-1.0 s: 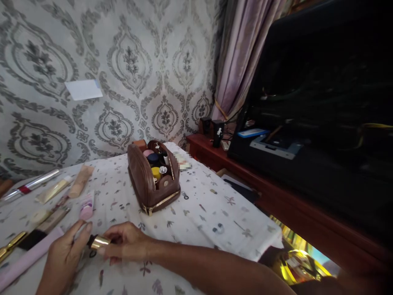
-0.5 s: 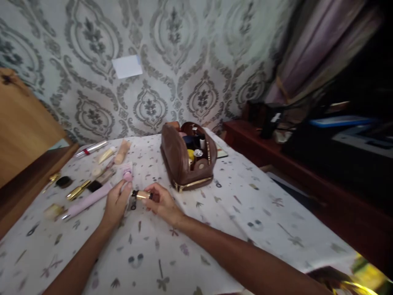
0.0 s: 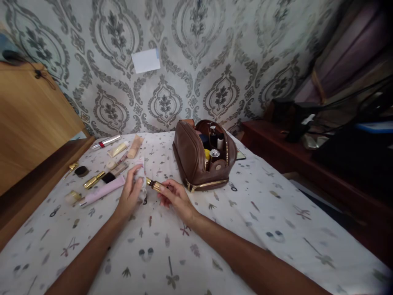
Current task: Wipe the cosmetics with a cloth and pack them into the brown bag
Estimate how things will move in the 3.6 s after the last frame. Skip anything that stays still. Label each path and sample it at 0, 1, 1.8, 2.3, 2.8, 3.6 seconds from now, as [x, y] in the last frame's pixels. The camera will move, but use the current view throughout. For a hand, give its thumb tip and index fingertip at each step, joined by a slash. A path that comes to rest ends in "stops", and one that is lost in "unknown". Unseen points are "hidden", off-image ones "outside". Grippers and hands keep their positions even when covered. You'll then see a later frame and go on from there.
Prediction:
white cloth: [139, 195] [142, 193] [153, 199] [146, 205] [148, 201] [151, 196]
left hand: [141, 177]/[143, 168] [148, 180]/[149, 179] [152, 181]/[159, 180] [149, 179]/[154, 194] unknown
right hand: [159, 185]/[160, 188] [160, 184]/[160, 188] [161, 182]/[158, 189] [159, 185]/[160, 181] [161, 182]/[164, 184] [165, 181]/[167, 183]

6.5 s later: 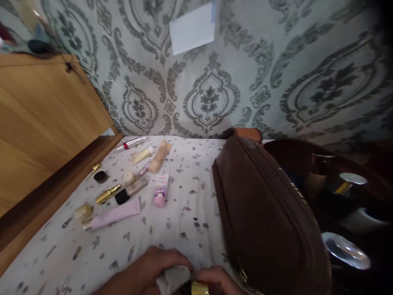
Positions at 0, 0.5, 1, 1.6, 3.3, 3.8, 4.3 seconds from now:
small gold-capped bottle: [192, 288] [178, 292] [181, 294] [172, 280] hidden [381, 146] [326, 131]
white cloth: [172, 280] [164, 283] [162, 276] [158, 252] hidden hidden hidden
brown cosmetic bag: [295, 221] [295, 221] [295, 221] [295, 221] [306, 225] [306, 236] [315, 241]
left hand: [188, 291]/[194, 280] [169, 261]/[182, 261] [165, 253]/[175, 258] [161, 233]/[162, 243] [252, 264]/[308, 268] [265, 269]/[298, 267] [291, 285]/[307, 273]

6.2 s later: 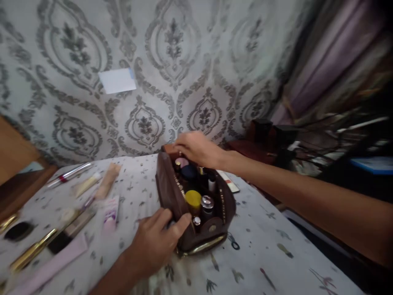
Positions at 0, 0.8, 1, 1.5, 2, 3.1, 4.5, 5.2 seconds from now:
white cloth: hidden hidden hidden outside [52, 294] outside outside [111, 278]
beige foundation bottle: hidden [76, 222] [74, 224] outside [144, 294] [144, 294] outside outside
black square bottle cap: hidden [55, 242] [54, 239] outside [82, 268] [114, 290] outside [112, 277]
left hand: [177, 228]/[189, 215] [62, 235]/[57, 232] [65, 239]/[66, 228] outside/[103, 276] [72, 270]/[88, 252] [115, 294]/[121, 265] [98, 272]/outside [113, 284]/[110, 265]

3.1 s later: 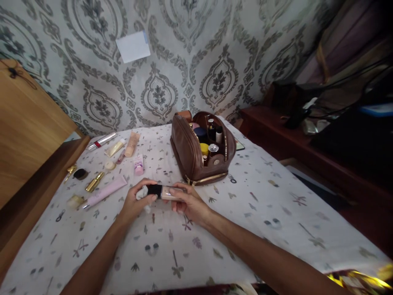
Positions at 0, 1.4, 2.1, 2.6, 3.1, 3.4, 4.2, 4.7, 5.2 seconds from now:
white cloth: [142, 195] [144, 195] [148, 196] [149, 187] [150, 175] [152, 178] [155, 181] [154, 181] [158, 183]
beige foundation bottle: [173, 193] [162, 202] [158, 202] [162, 200] [158, 186] [161, 186] [162, 184] [162, 185] [165, 182]
black square bottle cap: [155, 191] [152, 194] [151, 191] [152, 187] [151, 165] [154, 169] [154, 170] [155, 171] [160, 168]
left hand: [156, 194]/[156, 184] [145, 181]/[145, 196] [150, 199]/[146, 191] unknown
right hand: [168, 188]/[171, 190] [162, 200]/[158, 198] [163, 212]/[159, 201] [160, 212]/[159, 197] [159, 183]/[157, 181] [163, 193]/[159, 185] [162, 194]/[163, 184] [162, 194]/[165, 184] [165, 189]/[166, 181]

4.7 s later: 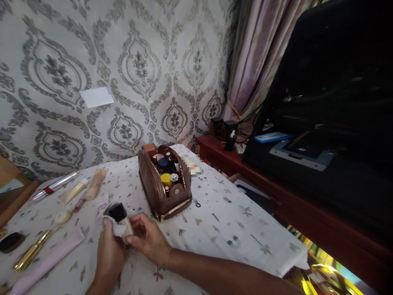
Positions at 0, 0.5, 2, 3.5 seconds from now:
beige foundation bottle: [126, 229] [129, 224] [125, 239] [124, 235]
black square bottle cap: [117, 213] [124, 208] [132, 218] [139, 221]
right hand: [125, 241]/[128, 227] [129, 234]/[130, 223] [125, 231]/[131, 218] [127, 228]/[137, 226]

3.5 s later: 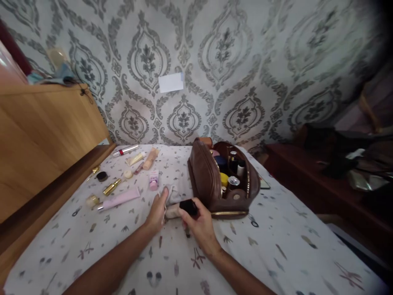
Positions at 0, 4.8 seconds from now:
black square bottle cap: [189, 207] [231, 186]
left hand: [167, 186]/[171, 191] [232, 231]/[240, 207]
right hand: [179, 208]/[186, 210] [241, 192]/[231, 181]

